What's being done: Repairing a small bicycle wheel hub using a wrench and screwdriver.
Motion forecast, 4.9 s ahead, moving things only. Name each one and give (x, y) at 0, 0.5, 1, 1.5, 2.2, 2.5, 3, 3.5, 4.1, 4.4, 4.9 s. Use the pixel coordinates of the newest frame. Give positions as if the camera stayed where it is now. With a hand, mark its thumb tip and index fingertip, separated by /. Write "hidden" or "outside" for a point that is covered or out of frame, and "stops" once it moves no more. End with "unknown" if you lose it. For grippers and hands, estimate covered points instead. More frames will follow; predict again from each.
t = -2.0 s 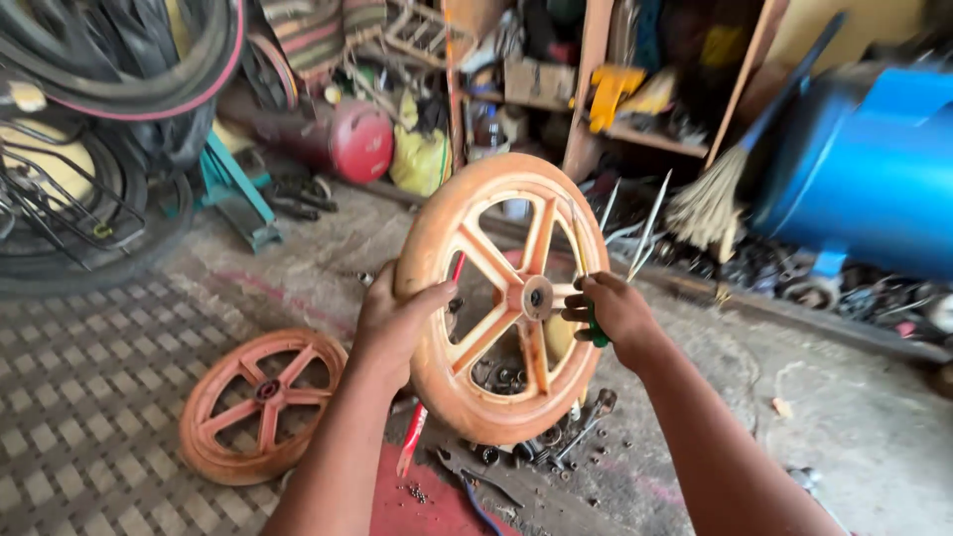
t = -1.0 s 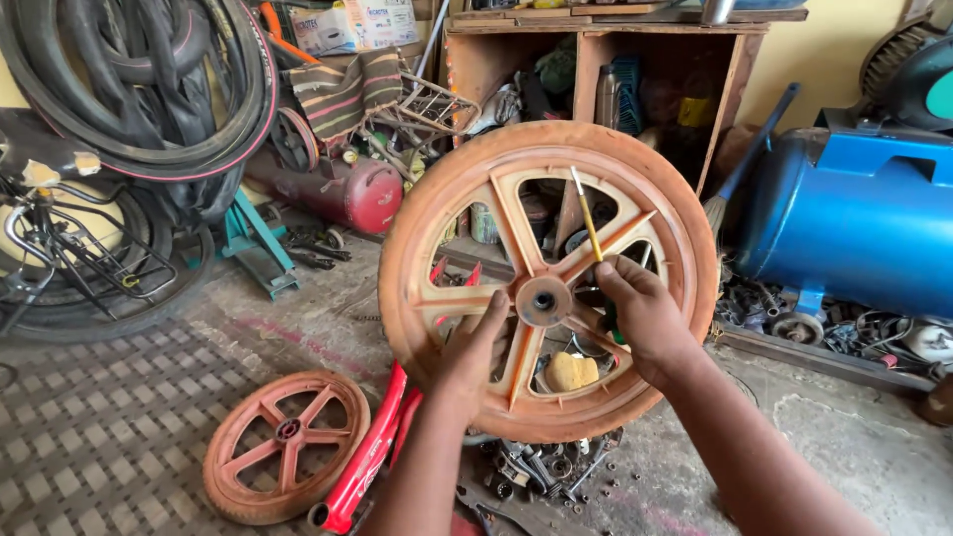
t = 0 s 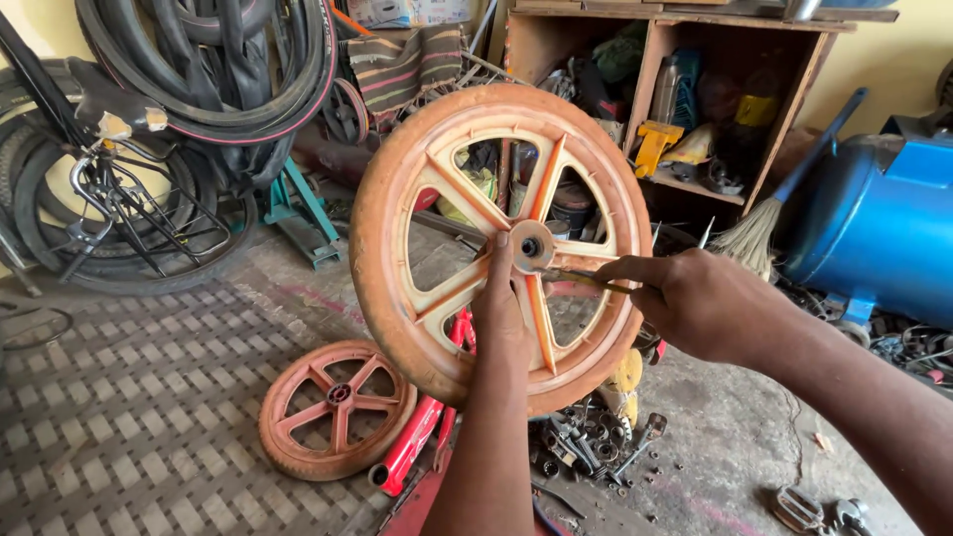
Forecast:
orange five-spoke bicycle wheel: (514, 247) (508, 246) (511, 248) (511, 248) (502, 245) (490, 248) (491, 244) (497, 246) (505, 247) (496, 238) (496, 262)
green-handled screwdriver with yellow shaft: (614, 286) (615, 293) (616, 278) (597, 278) (577, 278) (558, 288) (608, 260) (613, 240) (609, 238) (610, 235) (660, 281)
left hand: (500, 238)/(519, 230) (496, 238)/(509, 228) (493, 238)/(514, 228) (492, 237)/(511, 229) (474, 239)/(504, 234) (464, 239)/(498, 242) (465, 233)/(493, 233) (475, 235)/(495, 231) (488, 233)/(509, 236) (465, 234)/(498, 229) (448, 242)/(487, 238)
right hand: (623, 291)/(592, 268) (616, 297)/(577, 277) (613, 288)/(603, 266) (583, 282)/(587, 271) (588, 284)/(572, 268) (577, 293)/(560, 273) (618, 271)/(608, 259) (615, 247)/(610, 238) (644, 254)/(610, 229) (610, 251)/(605, 234) (630, 275)/(647, 284)

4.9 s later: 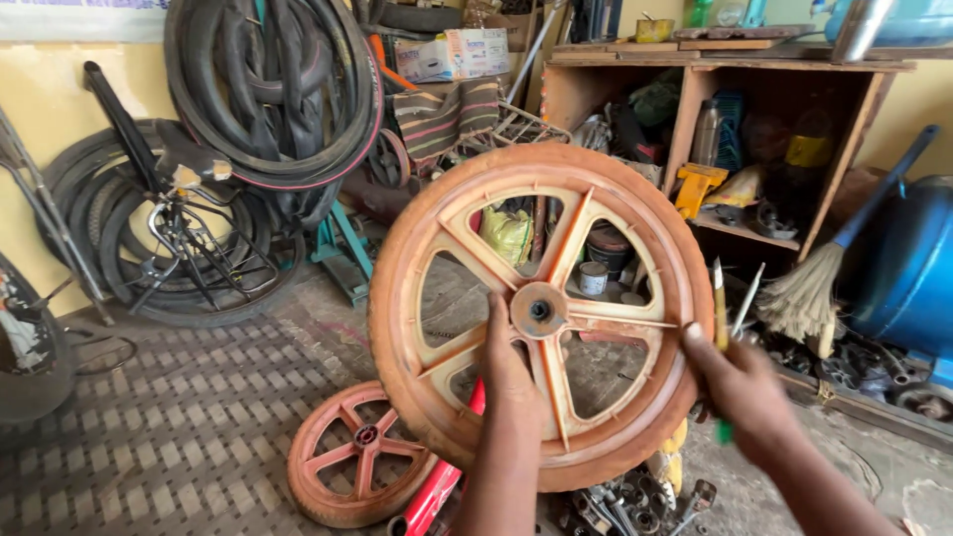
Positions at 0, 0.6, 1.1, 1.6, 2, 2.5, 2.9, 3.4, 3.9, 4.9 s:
orange five-spoke bicycle wheel: (539, 313) (572, 297) (505, 310) (511, 289) (503, 296) (505, 299) (566, 274) (612, 248) (631, 270) (598, 345)
green-handled screwdriver with yellow shaft: (721, 342) (751, 333) (599, 484) (621, 490) (611, 490) (621, 473) (695, 384) (805, 359) (832, 373) (846, 347)
left hand: (490, 292)/(530, 289) (514, 308)/(549, 330) (509, 286)/(541, 293) (493, 328)/(508, 319) (496, 310)/(501, 295) (516, 300)/(501, 275) (550, 308)/(520, 271) (508, 303)/(459, 280) (495, 300)/(485, 292) (553, 347)/(546, 368)
right hand: (685, 334)/(706, 344) (682, 337)/(692, 341) (592, 462)/(593, 410) (622, 466)/(606, 422) (613, 469)/(598, 425) (624, 461)/(612, 400) (654, 374)/(684, 347) (749, 335)/(736, 337) (779, 347)/(767, 363) (774, 338)/(754, 330)

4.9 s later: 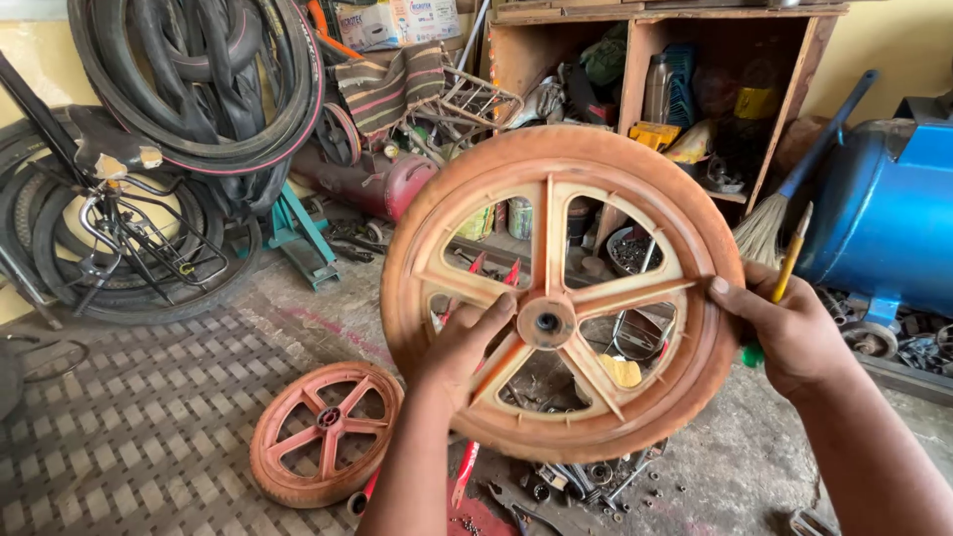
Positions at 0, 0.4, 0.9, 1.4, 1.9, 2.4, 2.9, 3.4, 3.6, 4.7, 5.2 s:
orange five-spoke bicycle wheel: (555, 302) (532, 296) (516, 297) (549, 292) (575, 305) (585, 293) (569, 292) (571, 290) (572, 287) (590, 291) (593, 290)
green-handled screwdriver with yellow shaft: (780, 286) (760, 283) (715, 295) (709, 310) (839, 317) (768, 311) (718, 309) (727, 312) (733, 309) (721, 294) (720, 293)
left hand: (513, 307)/(509, 329) (497, 289)/(510, 284) (483, 288)/(501, 279) (514, 278)/(543, 274) (548, 276)/(562, 276) (549, 274)/(571, 276) (527, 273)/(550, 274) (526, 275)/(553, 273) (526, 277)/(552, 273) (542, 280)/(564, 277) (544, 278)/(568, 275)
right hand: (716, 283)/(700, 278) (747, 265)/(722, 254) (727, 255)/(724, 249) (723, 280)/(717, 237) (742, 287)/(727, 281) (671, 287)/(670, 273) (629, 283)/(633, 282) (641, 285)/(644, 288) (641, 283)/(646, 286) (636, 283)/(640, 282) (638, 280)/(641, 277)

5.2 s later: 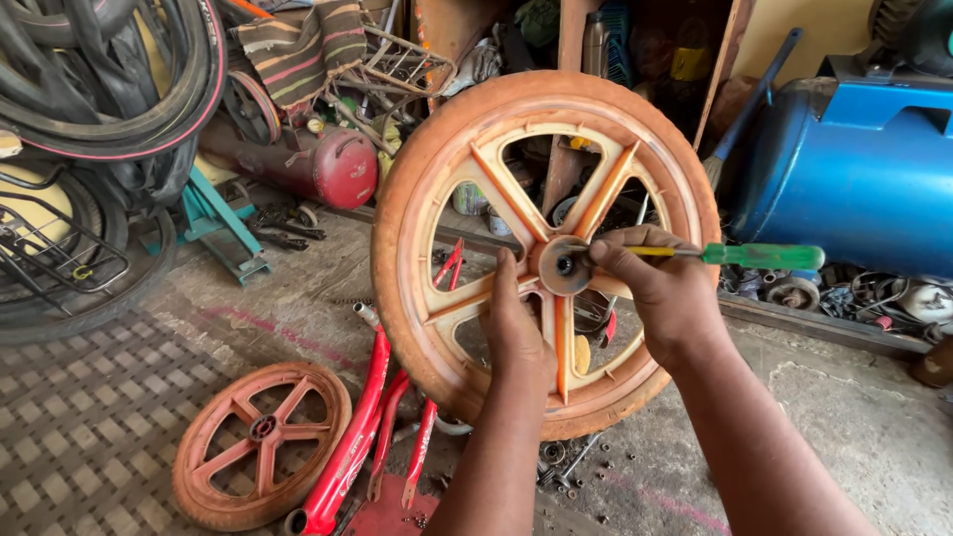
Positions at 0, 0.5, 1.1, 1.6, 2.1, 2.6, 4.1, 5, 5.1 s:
orange five-spoke bicycle wheel: (554, 261) (554, 264) (554, 268) (556, 274) (550, 272) (547, 270) (541, 273) (527, 265) (532, 265)
green-handled screwdriver with yellow shaft: (695, 253) (687, 253) (681, 258) (699, 259) (695, 267) (684, 268) (667, 277) (672, 278) (688, 277)
left hand: (498, 252)/(525, 246) (501, 252)/(524, 247) (508, 253)/(523, 251) (512, 254)/(526, 254) (503, 254)/(523, 256) (505, 251)/(519, 254) (489, 253)/(517, 253) (474, 252)/(503, 249) (475, 250)/(505, 248)
right hand: (605, 245)/(608, 242) (594, 256)/(597, 253) (589, 277)/(593, 268) (595, 271)/(600, 264) (596, 265)/(599, 259) (586, 274)/(589, 271) (578, 286)/(580, 278) (578, 291)/(579, 281) (594, 280)/(594, 271)

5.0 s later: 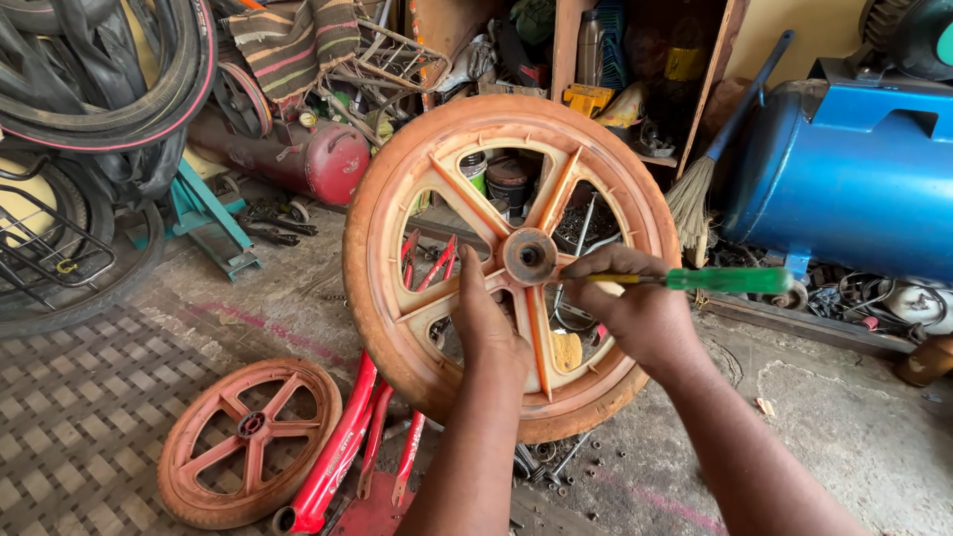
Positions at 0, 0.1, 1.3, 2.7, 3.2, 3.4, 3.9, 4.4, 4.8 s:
green-handled screwdriver with yellow shaft: (663, 278) (678, 278) (651, 309) (667, 283) (654, 294) (654, 294) (663, 274) (669, 274) (674, 274)
left hand: (465, 250)/(494, 248) (466, 248)/(497, 247) (457, 247)/(488, 237) (485, 235)/(520, 259) (483, 236)/(512, 255) (484, 236)/(516, 261) (478, 243)/(490, 239) (474, 241)/(477, 236) (473, 237)/(497, 244)
right hand: (569, 291)/(570, 280) (585, 280)/(585, 271) (577, 282)/(576, 275) (588, 275)/(584, 263) (581, 279)/(575, 268) (580, 279)/(576, 268) (577, 269)/(578, 262) (573, 272)/(577, 269) (576, 267)/(585, 263)

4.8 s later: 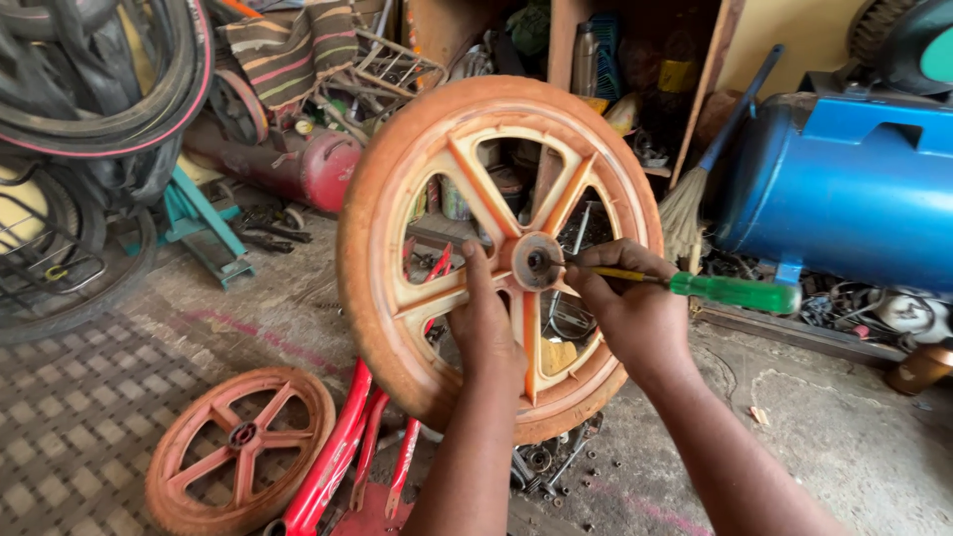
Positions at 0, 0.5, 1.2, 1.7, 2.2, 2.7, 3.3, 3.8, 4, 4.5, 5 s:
green-handled screwdriver with yellow shaft: (669, 281) (669, 280) (655, 269) (660, 270) (681, 256) (662, 302) (671, 286) (673, 287) (674, 285) (668, 290) (673, 301)
left hand: (469, 245)/(493, 251) (476, 246)/(503, 250) (476, 249)/(497, 258) (473, 248)/(501, 258) (479, 250)/(501, 255) (482, 245)/(509, 254) (480, 244)/(507, 250) (485, 246)/(510, 252) stops

